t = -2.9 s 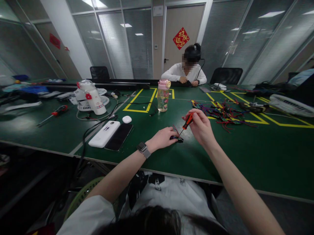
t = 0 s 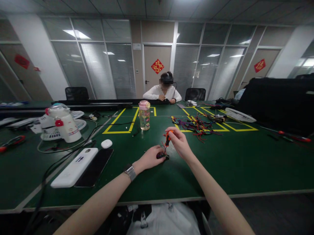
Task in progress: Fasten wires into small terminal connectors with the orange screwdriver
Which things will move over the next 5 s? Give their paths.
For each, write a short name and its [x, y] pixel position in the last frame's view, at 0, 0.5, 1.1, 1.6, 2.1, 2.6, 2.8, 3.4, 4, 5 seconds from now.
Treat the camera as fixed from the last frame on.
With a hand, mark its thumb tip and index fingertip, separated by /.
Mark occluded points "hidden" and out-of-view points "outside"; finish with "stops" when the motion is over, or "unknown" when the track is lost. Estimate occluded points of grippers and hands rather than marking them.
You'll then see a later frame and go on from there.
orange and black screwdriver: [168, 140] [168, 140] [168, 140] [168, 140] [167, 140] [167, 140] [168, 139] [169, 138] [172, 137] [175, 136]
small black terminal connector with wires: [165, 155] [164, 156] [164, 155] [164, 156] [164, 156] [164, 156] [165, 156] [167, 155] [170, 152] [170, 153]
left hand: [165, 159]/[165, 157] [165, 158]/[165, 157] [165, 158]/[165, 157] [165, 158]/[165, 156] [165, 157]/[165, 157] [163, 157]/[163, 156] [164, 157]/[164, 156] [165, 155]/[166, 155] [168, 153]/[170, 152] [167, 154]/[169, 153]
right hand: [168, 133]/[165, 131] [172, 129]/[167, 131] [169, 132]/[167, 132] [169, 132]/[167, 131] [169, 132]/[166, 131] [168, 132]/[167, 130] [169, 131]/[168, 129] [172, 130]/[170, 128] [172, 131]/[171, 127] [178, 128]/[174, 127]

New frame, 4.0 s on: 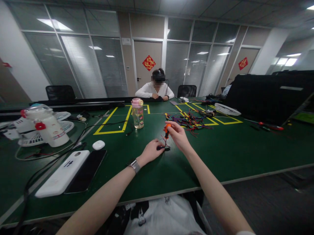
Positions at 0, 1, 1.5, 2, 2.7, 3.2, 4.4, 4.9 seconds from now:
small black terminal connector with wires: [166, 148] [165, 149] [165, 149] [165, 150] [164, 150] [162, 150] stops
left hand: [164, 149]/[165, 149] [163, 150]/[164, 149] [163, 150]/[165, 149] [164, 150]/[164, 150] [163, 152]/[163, 151] [161, 151]/[161, 150] [157, 151]/[158, 149] [159, 151]/[158, 150]
right hand: [167, 127]/[166, 123] [173, 124]/[169, 123] [173, 125]/[169, 123] [172, 126]/[169, 123] [169, 128]/[167, 125] [167, 127]/[165, 126] [164, 127]/[161, 126] [164, 127]/[161, 122]

